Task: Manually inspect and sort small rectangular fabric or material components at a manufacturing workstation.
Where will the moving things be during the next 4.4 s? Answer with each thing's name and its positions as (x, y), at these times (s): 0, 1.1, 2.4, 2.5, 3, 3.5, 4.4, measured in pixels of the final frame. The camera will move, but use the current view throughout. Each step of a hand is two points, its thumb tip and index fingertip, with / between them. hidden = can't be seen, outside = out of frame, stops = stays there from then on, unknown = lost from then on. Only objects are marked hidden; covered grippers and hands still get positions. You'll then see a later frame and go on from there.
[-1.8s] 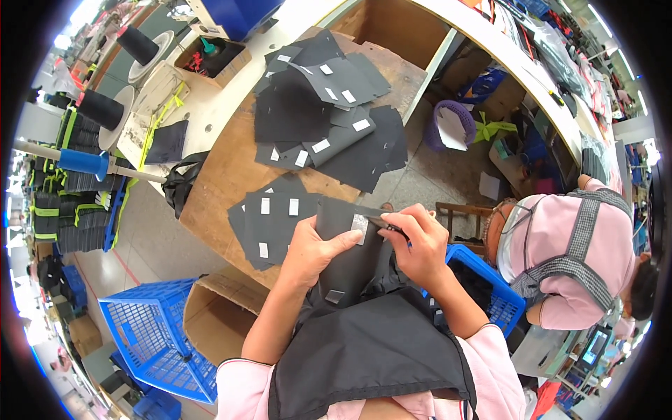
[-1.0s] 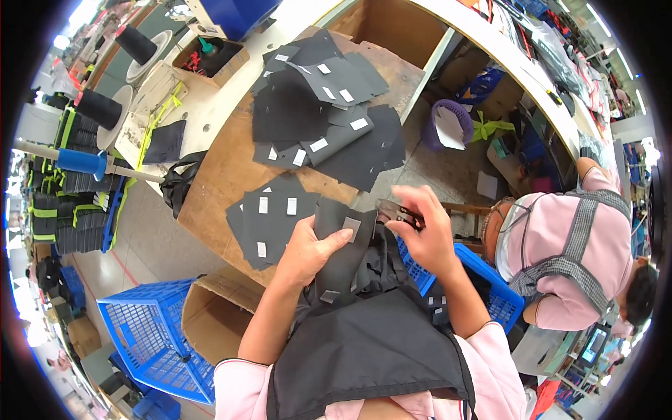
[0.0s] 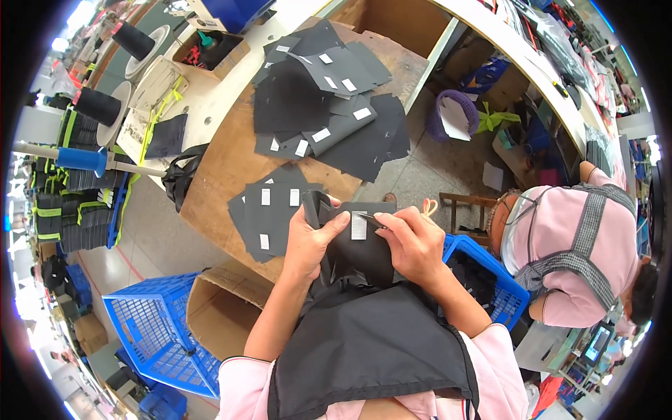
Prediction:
thread snips: (378, 222) (412, 196) (388, 229) (384, 227) (395, 214) (378, 225) (382, 227)
dark gray fabric panel with white tabs: (354, 241) (342, 192) (344, 251) (343, 250) (363, 248) stops
left hand: (348, 216)/(337, 205) (290, 210)/(291, 199) (357, 234)/(354, 223) (356, 234)/(354, 224) (347, 221)/(351, 214) (353, 218)/(347, 199) (353, 215)/(343, 195)
right hand: (383, 233)/(381, 218) (389, 194)/(398, 200) (383, 236)/(389, 223) (383, 231)/(390, 218) (378, 232)/(388, 228) (381, 234)/(385, 216) (389, 236)/(390, 223)

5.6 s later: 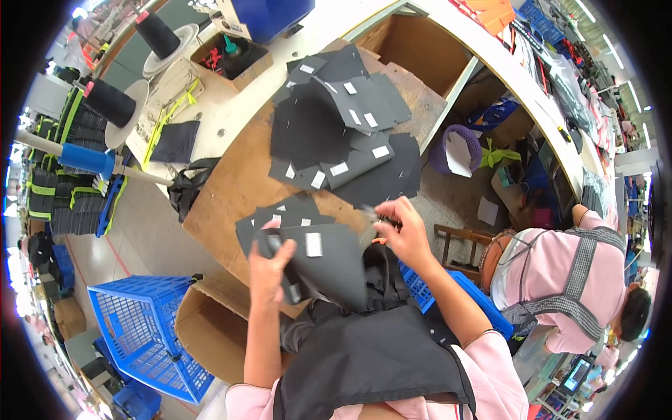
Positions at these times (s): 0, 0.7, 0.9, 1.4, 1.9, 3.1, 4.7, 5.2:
thread snips: (378, 217) (374, 162) (392, 187) (389, 261) (399, 271) (367, 278) (394, 254) (393, 275)
dark gray fabric panel with white tabs: (323, 265) (276, 240) stops
dark gray fabric panel with white tabs: (357, 103) (348, 188) (347, 227) (346, 288) (351, 295) (334, 302) (363, 281) (348, 291)
left hand: (295, 243)/(278, 222) (359, 209)/(333, 161) (333, 217)/(338, 202) (350, 252)/(350, 248) (353, 261)/(355, 256) (329, 264)/(333, 272) (328, 266)/(337, 242) (368, 276)/(367, 266)
right hand: (377, 225)/(381, 212) (353, 166)/(357, 173) (369, 189)/(372, 177) (384, 264)/(387, 247) (385, 273)/(391, 259) (366, 286)/(366, 272) (382, 260)/(382, 254) (393, 281)/(401, 267)

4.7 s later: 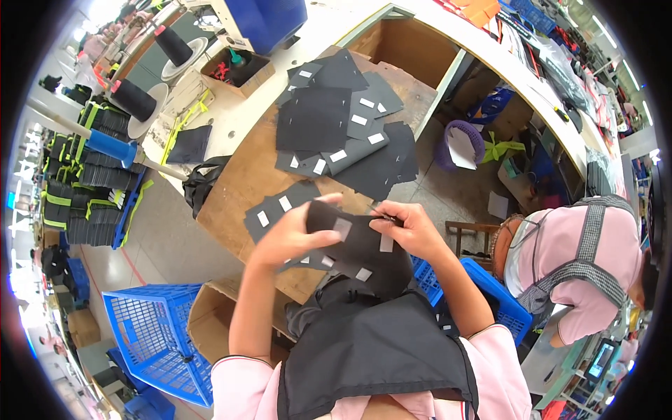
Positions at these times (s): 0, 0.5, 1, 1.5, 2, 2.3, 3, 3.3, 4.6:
thread snips: (388, 217) (386, 232) (392, 232) (388, 239) (388, 235) (414, 205) (416, 138) (387, 167) (394, 161)
dark gray fabric panel with white tabs: (362, 248) (348, 252) (347, 256) (343, 255) (343, 259) (370, 231) (406, 185) (379, 188) (328, 210)
left hand: (323, 222)/(333, 206) (361, 232)/(362, 225) (362, 236)/(362, 228) (358, 235)/(359, 228) (358, 239)/(359, 231) (370, 221)/(367, 217) (387, 158)/(384, 152) (366, 166)/(365, 170) (306, 197)/(299, 192)
right hand: (378, 223)/(378, 218) (388, 240)/(392, 221) (390, 238)/(393, 223) (384, 246)/(390, 230) (383, 240)/(389, 227) (409, 216)/(414, 198) (408, 149)/(414, 135) (394, 176)/(395, 157) (387, 167)/(390, 154)

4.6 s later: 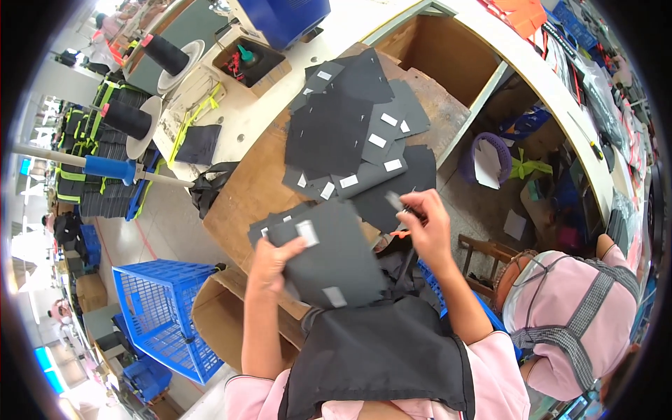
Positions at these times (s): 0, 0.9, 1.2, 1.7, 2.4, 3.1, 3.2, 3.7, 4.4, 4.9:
thread snips: (407, 209) (397, 197) (384, 200) (386, 231) (393, 235) (392, 238) (394, 244) (388, 257) (397, 260) (393, 259)
dark gray fabric panel with white tabs: (328, 255) (282, 256) stops
dark gray fabric panel with white tabs: (332, 134) (356, 208) (344, 249) (351, 261) (338, 273) (356, 276) stops
left hand: (306, 239)/(302, 227) (345, 201)/(347, 187) (351, 212)/(352, 209) (342, 224)/(348, 221) (344, 243)/(346, 231) (362, 247)/(360, 237) (360, 244)/(355, 237) stops
right hand: (398, 213)/(405, 200) (374, 196)/(376, 180) (377, 211)/(386, 187) (380, 238)/(386, 219) (392, 240)/(395, 224) (373, 243)/(379, 230) (387, 253)/(397, 232) (390, 265)/(393, 251) stops

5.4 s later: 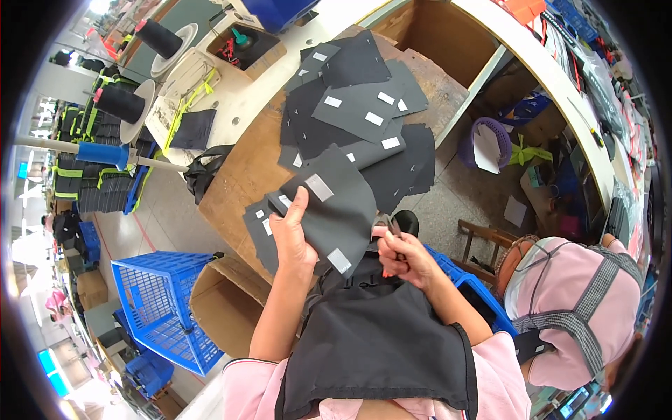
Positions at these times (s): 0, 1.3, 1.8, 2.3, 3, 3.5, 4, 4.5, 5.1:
thread snips: (394, 230) (416, 195) (418, 204) (427, 201) (383, 194) (371, 224) (383, 204) (397, 214) (376, 216)
dark gray fabric panel with white tabs: (331, 212) (358, 197) (358, 200) (356, 202) (339, 252) (333, 261) (340, 231) (345, 244) (336, 250)
right hand: (385, 230)/(384, 236) (395, 207)/(402, 208) (395, 210)/(397, 213) (404, 208)/(405, 202) (366, 201)/(369, 184) (373, 229)/(372, 215) (375, 219)/(375, 212) (382, 218)/(388, 195) (375, 223)/(376, 196)

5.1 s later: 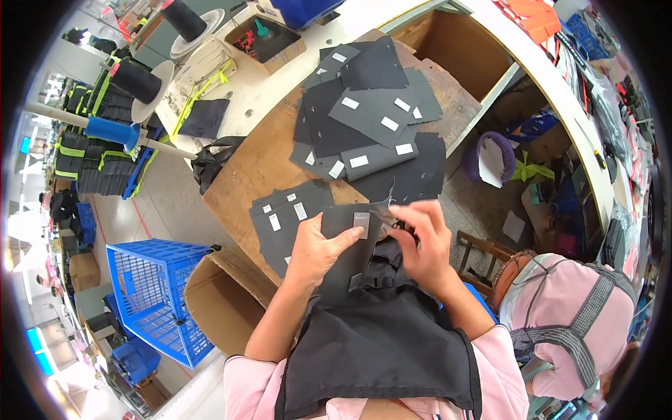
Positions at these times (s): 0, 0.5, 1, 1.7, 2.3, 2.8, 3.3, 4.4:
thread snips: (393, 220) (393, 210) (389, 232) (427, 189) (397, 130) (423, 178) (428, 201) (419, 202)
dark gray fabric panel with white tabs: (349, 251) (376, 253) (369, 249) (304, 230) (301, 227) (285, 225) stops
dark gray fabric panel with white tabs: (375, 113) (375, 113) (375, 113) (375, 113) (364, 110) (402, 180) (391, 234) (378, 238)
left hand: (361, 230)/(358, 222) (368, 231)/(365, 222) (373, 241)/(366, 230) (284, 225)/(257, 205) (317, 225)/(299, 204) (366, 170)/(346, 119) (369, 215)/(368, 195) (352, 219)/(357, 193)
right hand: (390, 227)/(395, 200) (382, 218)/(383, 216) (392, 238)/(395, 223) (413, 195)/(422, 183) (386, 121)/(398, 126) (407, 193)/(425, 184) (412, 215)/(427, 208) (406, 213)/(411, 194)

